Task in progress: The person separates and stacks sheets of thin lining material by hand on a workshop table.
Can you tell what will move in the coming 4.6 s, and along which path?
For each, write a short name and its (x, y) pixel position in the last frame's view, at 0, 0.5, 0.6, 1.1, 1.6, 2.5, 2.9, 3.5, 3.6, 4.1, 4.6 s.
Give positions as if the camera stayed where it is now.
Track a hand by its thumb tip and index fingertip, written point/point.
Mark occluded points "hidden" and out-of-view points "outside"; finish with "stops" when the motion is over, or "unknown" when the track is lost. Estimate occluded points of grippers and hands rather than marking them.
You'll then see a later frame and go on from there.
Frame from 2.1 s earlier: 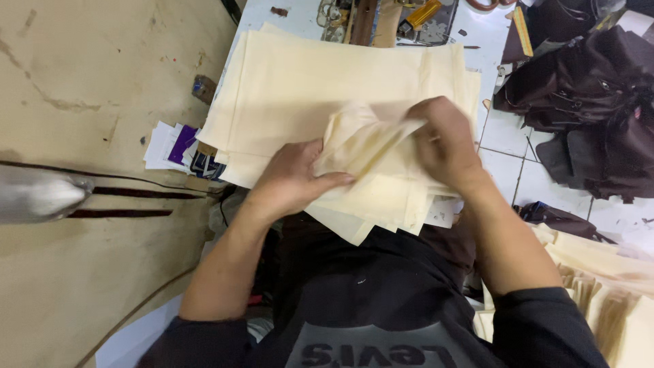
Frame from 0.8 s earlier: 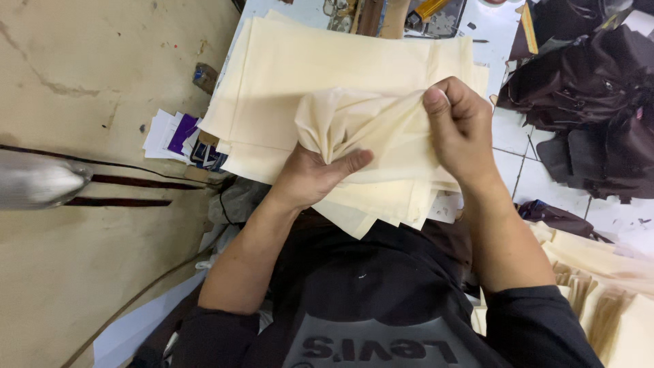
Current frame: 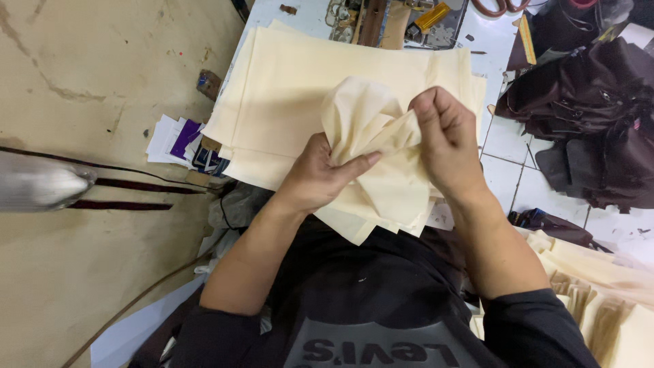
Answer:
cream fabric lining pouch: (378, 141) (381, 150) (381, 150) (366, 144) (366, 140) (346, 139) (387, 101) (411, 112) (418, 106) (380, 115) (368, 114)
left hand: (375, 155)/(376, 146) (378, 167)/(379, 147) (371, 166)/(371, 147) (369, 169)/(367, 129) (377, 176)/(374, 138) (327, 145)/(321, 108) (264, 127)/(238, 122) (311, 130)/(310, 114) (328, 136)/(324, 121) (280, 106)/(272, 95) (272, 139)/(279, 141)
right hand: (421, 98)/(410, 116) (423, 111)/(411, 133) (423, 107)/(410, 134) (403, 135)/(401, 137) (404, 136)/(401, 140) (390, 147)/(393, 143) (551, 73)/(546, 78) (541, 120)/(537, 123) (545, 103)/(543, 102) (492, 83)/(487, 73) (453, 171)/(478, 134)

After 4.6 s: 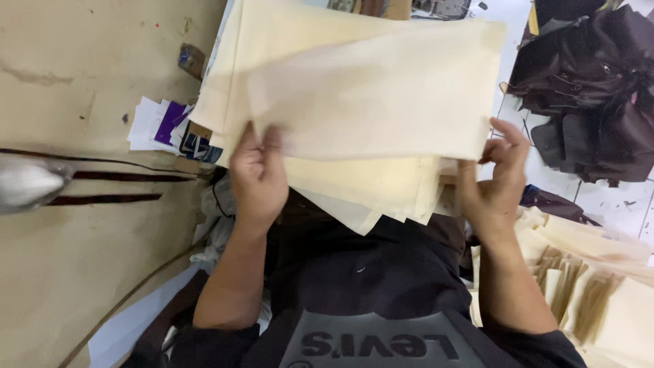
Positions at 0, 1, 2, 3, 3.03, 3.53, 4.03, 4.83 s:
cream fabric lining pouch: (376, 97) (264, 89) (350, 118) (391, 146) (389, 139) (382, 144) (393, 81) (385, 130)
left hand: (270, 128)/(277, 130) (225, 146)/(227, 157) (279, 169)/(277, 172) (385, 128)/(371, 81) (385, 131)/(361, 79) (302, 81)/(284, 77) (235, 154)/(260, 137) (336, 121)/(292, 75)
right hand: (464, 157)/(496, 118) (426, 79)/(432, 85) (504, 134)/(503, 135) (334, 126)/(348, 72) (350, 123)/(368, 70) (465, 74)/(477, 59) (548, 157)/(546, 168) (416, 103)/(443, 61)

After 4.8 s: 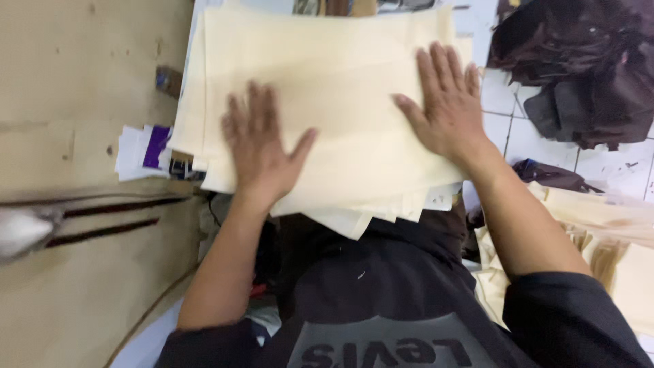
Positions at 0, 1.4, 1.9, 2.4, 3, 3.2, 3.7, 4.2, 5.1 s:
cream fabric lining pouch: (356, 138) outside outside outside (653, 302) stops
cream fabric lining pouch: (312, 56) (312, 56) (312, 56) (312, 56) (312, 56) (312, 56) (307, 83) (303, 88) (317, 111)
left hand: (316, 125)/(267, 83) (364, 119)/(363, 74) unknown
right hand: (395, 96)/(419, 49) outside outside (590, 269)/(627, 276) (462, 119)/(464, 110) (425, 81)/(430, 74) (405, 62)/(407, 58) (385, 99)/(395, 71) (407, 86)/(408, 91)

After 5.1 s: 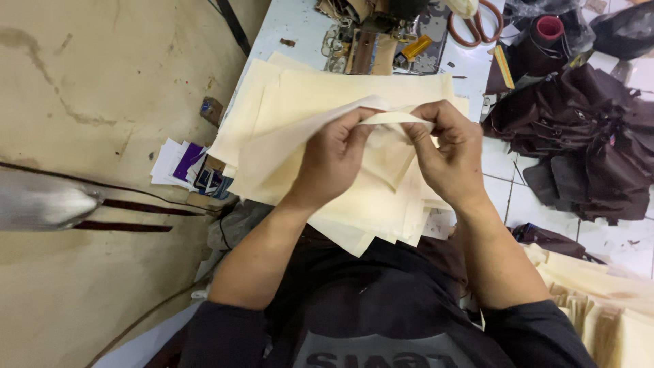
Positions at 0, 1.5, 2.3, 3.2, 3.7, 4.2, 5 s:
cream fabric lining pouch: (332, 143) (395, 140) (398, 155) (391, 163) (389, 160) (388, 165) (395, 135)
left hand: (374, 125)/(386, 114) (378, 142)/(381, 141) (401, 170)/(394, 149) (382, 162)/(389, 154) (390, 165)/(391, 150) (391, 167)/(394, 152) (374, 155)/(369, 132)
right hand: (405, 119)/(406, 123) (423, 124)/(411, 123) (426, 133)/(419, 130) (406, 121)/(398, 130) (404, 117)/(403, 134) (396, 120)/(400, 138) (417, 97)/(412, 106)

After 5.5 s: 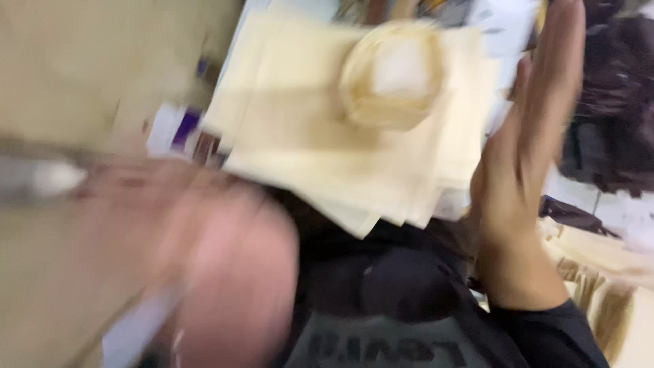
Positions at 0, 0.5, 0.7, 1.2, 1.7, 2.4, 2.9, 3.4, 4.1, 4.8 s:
cream fabric lining pouch: (393, 74) (393, 74) (393, 74) (393, 74) (393, 74) (365, 76) (359, 88) (374, 119) (368, 117) (346, 111)
left hand: (233, 114)/(212, 147) (225, 186)/(230, 116) (217, 124)/(253, 21) (223, 103)/(264, 15) (351, 62)/(343, 53) (375, 120)/(354, 55) (309, 86)/(307, 73) (351, 121)/(357, 114) (351, 102)/(354, 91) (331, 90)/(336, 78)
right hand: (428, 134)/(468, 68) (334, 86)/(276, 40) (444, 63)/(324, 13) (448, 54)/(345, 13) (397, 46)/(413, 6) (373, 84)/(385, 87) (438, 60)/(439, 62) (421, 73)/(433, 90) (412, 70)/(406, 85) (392, 91)/(392, 96)

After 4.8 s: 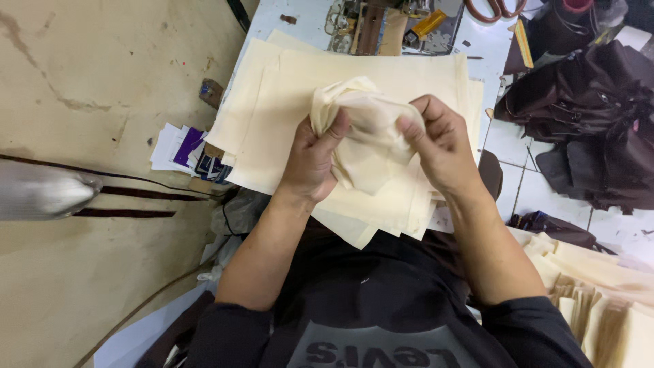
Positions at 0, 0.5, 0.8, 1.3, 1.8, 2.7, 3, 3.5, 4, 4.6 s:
cream fabric lining pouch: (366, 131) (368, 138) (361, 136) (371, 136) (374, 138) (379, 145) (378, 152) (374, 125) (362, 135) (362, 119)
left hand: (350, 112)/(354, 101) (363, 129)/(363, 112) (358, 122)/(358, 106) (359, 124)/(368, 111) (361, 131)/(374, 113) (364, 139)/(368, 115) (361, 150)/(364, 125) (350, 140)/(351, 134) (306, 115)/(310, 96) (361, 170)/(352, 150)
right hand: (405, 114)/(405, 119) (417, 108)/(401, 124) (407, 106)/(403, 132) (414, 106)/(407, 125) (414, 109)/(405, 128) (407, 115)/(400, 131) (404, 118)/(396, 133) (431, 120)/(432, 122) (422, 193)/(415, 189) (410, 190)/(405, 187)

